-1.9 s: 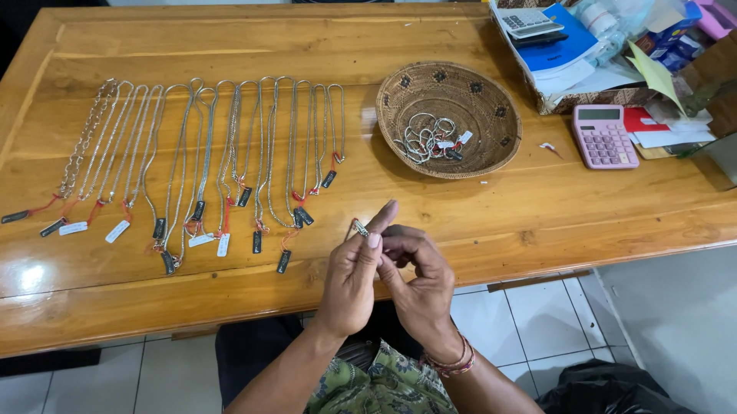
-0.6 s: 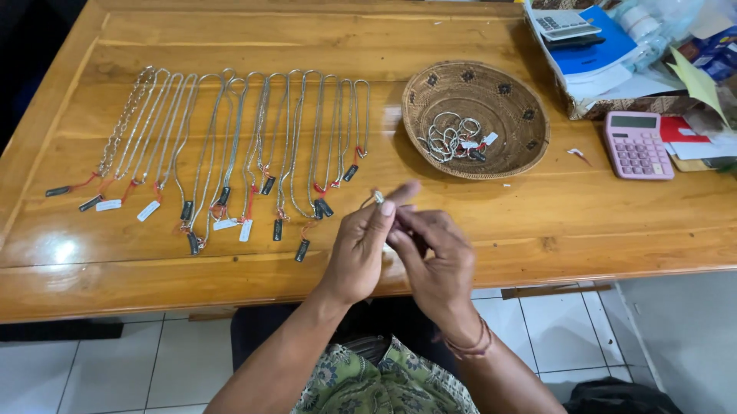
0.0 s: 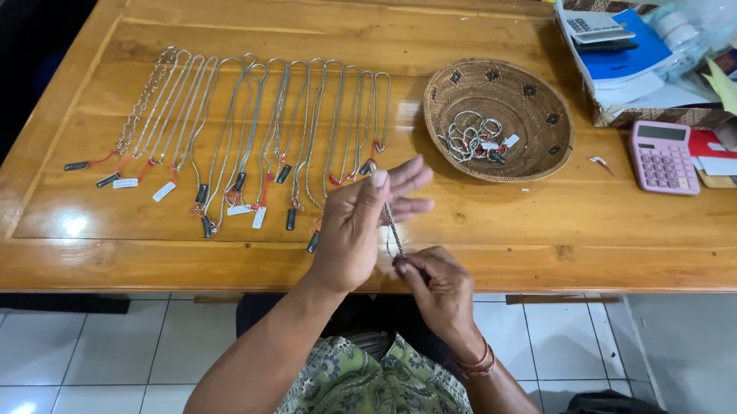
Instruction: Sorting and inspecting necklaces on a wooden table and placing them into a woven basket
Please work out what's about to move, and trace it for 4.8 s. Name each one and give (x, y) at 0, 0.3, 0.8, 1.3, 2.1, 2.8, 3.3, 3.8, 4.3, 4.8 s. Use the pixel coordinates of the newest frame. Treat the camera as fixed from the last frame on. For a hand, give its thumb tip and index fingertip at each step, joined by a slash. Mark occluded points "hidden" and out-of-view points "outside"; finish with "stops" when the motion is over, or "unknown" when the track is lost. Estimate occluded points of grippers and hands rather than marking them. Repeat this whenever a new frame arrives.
silver chain necklace: (393, 228) (385, 207) (368, 248) (390, 234) (407, 179) (402, 119) stops
small dark polishing wad: (400, 263) (455, 262) (447, 254) (437, 243) hidden hidden hidden hidden hidden hidden
left hand: (377, 181)/(423, 169) (385, 150)/(426, 189) (342, 175)/(369, 236) (341, 240)/(360, 244) (364, 214)/(369, 239) (397, 155)/(389, 138) (399, 165)/(394, 168) (409, 165)/(403, 136) (415, 165)/(403, 145) (413, 173)/(401, 142)
right hand: (401, 265)/(401, 264) (465, 272)/(462, 275) (376, 257)/(375, 262) (433, 216)/(421, 206) (440, 129)/(440, 131) (399, 82)/(409, 76) (410, 78)/(415, 91) (409, 67)/(409, 78) (409, 65)/(411, 78) (411, 65)/(411, 72)

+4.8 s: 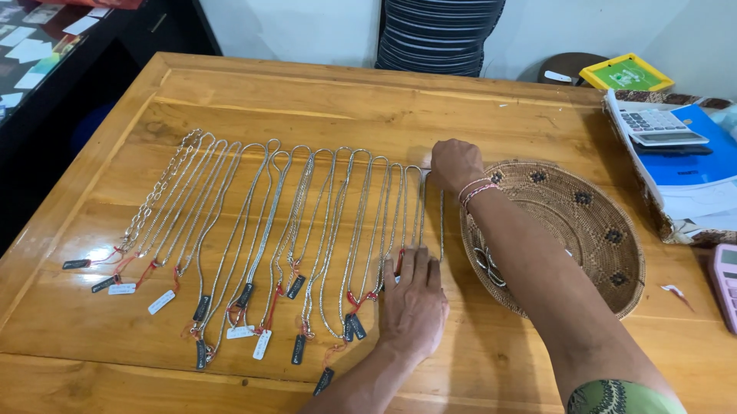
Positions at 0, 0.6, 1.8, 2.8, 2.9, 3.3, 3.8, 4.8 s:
silver chain necklace with white tag: hidden hidden (522, 258) (654, 237) (693, 235) (677, 253) (503, 385) (448, 374)
small dark polishing wad: hidden hidden hidden hidden hidden hidden (598, 374) (504, 402)
left hand: (446, 296)/(433, 258) (444, 291)/(438, 254) (441, 291)/(448, 263) (437, 291)/(444, 263) (441, 292)/(443, 258) (450, 295)/(448, 264) (437, 360)/(447, 359) outside
right hand: (447, 163)/(446, 168) (440, 151)/(451, 158) (526, 276)/(526, 271) (734, 182)/outside outside outside (622, 351)/(618, 348) (492, 395)/(491, 389)

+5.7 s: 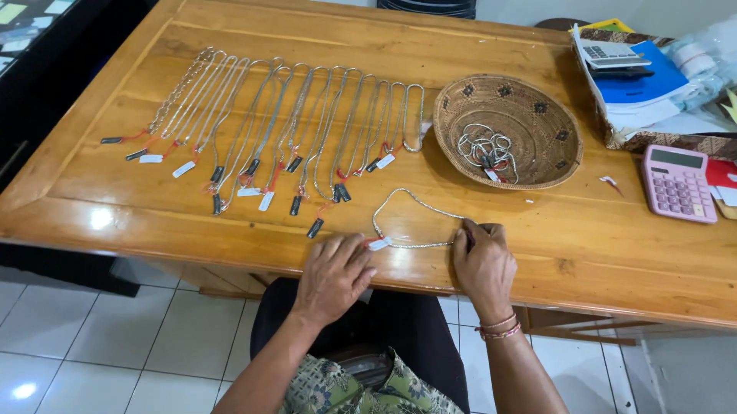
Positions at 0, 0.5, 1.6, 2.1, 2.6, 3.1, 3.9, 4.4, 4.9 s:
small dark polishing wad: (468, 236) (477, 233) (451, 244) (392, 250) (393, 248) (390, 248) (384, 247) (396, 247) (408, 242)
left hand: (377, 269)/(370, 251) (368, 257)/(364, 249) (369, 255)/(371, 246) (370, 250)/(370, 247) stops
right hand: (462, 234)/(465, 224) (469, 231)/(474, 219) (452, 246)/(454, 236) (388, 253)/(386, 243) (388, 249)/(385, 243) (375, 252)/(373, 245) (381, 254)/(379, 246) (389, 249)/(391, 245) (404, 248)/(405, 244)

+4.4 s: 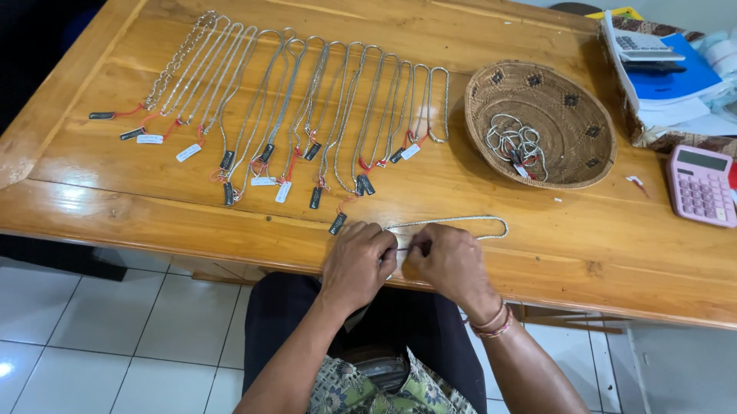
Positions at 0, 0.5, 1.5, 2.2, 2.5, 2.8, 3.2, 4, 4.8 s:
silver chain necklace with white tag: (443, 229) (443, 230) (442, 234) (442, 236) (444, 236) (448, 238) (422, 239) (428, 237) (430, 239)
small dark polishing wad: (421, 246) (434, 242) (466, 242) (457, 246) (505, 243) (462, 251) (443, 231) (411, 221) (402, 227)
right hand: (415, 249)/(416, 244) (430, 248)/(430, 243) (459, 249)/(460, 244) (446, 249)/(444, 243) (497, 247)/(497, 241) (463, 256)/(460, 250) (442, 234)/(439, 227) (409, 223)/(406, 218) (400, 230)/(395, 224)

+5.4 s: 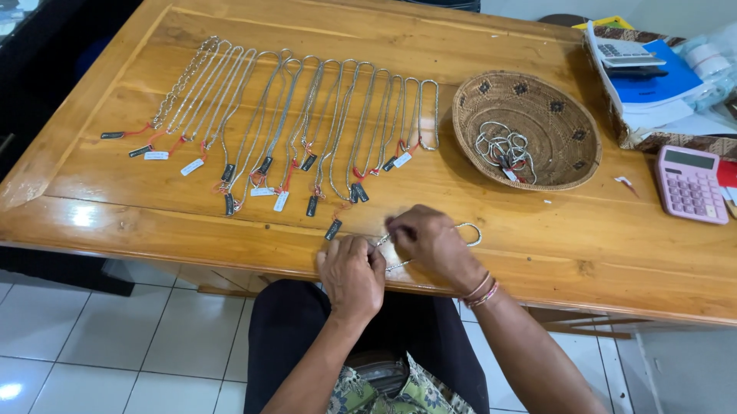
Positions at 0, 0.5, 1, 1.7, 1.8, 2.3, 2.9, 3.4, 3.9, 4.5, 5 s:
silver chain necklace with white tag: (420, 246) (423, 247) (414, 246) (422, 241) (426, 241) (447, 239) (420, 248) (423, 246) (431, 249) (426, 251) (423, 249)
small dark polishing wad: (397, 231) (399, 231) (419, 224) (450, 235) (453, 241) (392, 235) (429, 219) (442, 217) (420, 234) (419, 233) (436, 230)
left hand: (375, 251)/(369, 258) (390, 245)/(380, 247) (387, 248)/(378, 252) (385, 250)/(379, 244) (392, 244)/(384, 241) (384, 247)/(374, 250) (379, 246)/(375, 252) (380, 247)/(374, 249) (404, 239)/(397, 239) (393, 237)/(386, 242) (390, 238)/(384, 240)
right hand: (392, 232)/(385, 228) (398, 237)/(394, 231) (421, 228)/(418, 225) (451, 241)/(449, 232) (458, 247)/(457, 240) (394, 240)/(392, 237) (435, 223)/(435, 220) (448, 222)/(446, 217) (420, 234)/(412, 224) (415, 234)/(412, 227) (432, 231)/(430, 225)

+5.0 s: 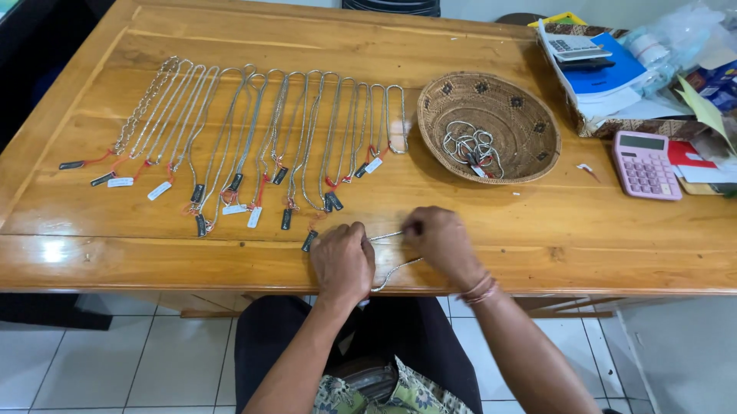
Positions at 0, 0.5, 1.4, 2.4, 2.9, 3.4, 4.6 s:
silver chain necklace with white tag: (401, 251) (415, 245) (417, 245) (416, 241) (413, 245) stops
small dark polishing wad: (412, 230) (445, 214) (453, 215) (436, 244) (426, 260) (420, 263) (409, 266)
left hand: (367, 242)/(361, 245) (378, 246)/(372, 245) (396, 263)/(378, 239) (382, 281)/(381, 271) (393, 275)/(389, 262) (387, 277)/(386, 272) (379, 299)/(368, 289)
right hand: (408, 232)/(405, 226) (441, 214)/(438, 207) (448, 216)/(446, 210) (390, 273)/(386, 270) (427, 261)/(421, 258) (420, 264)/(414, 262) (403, 266)/(405, 265)

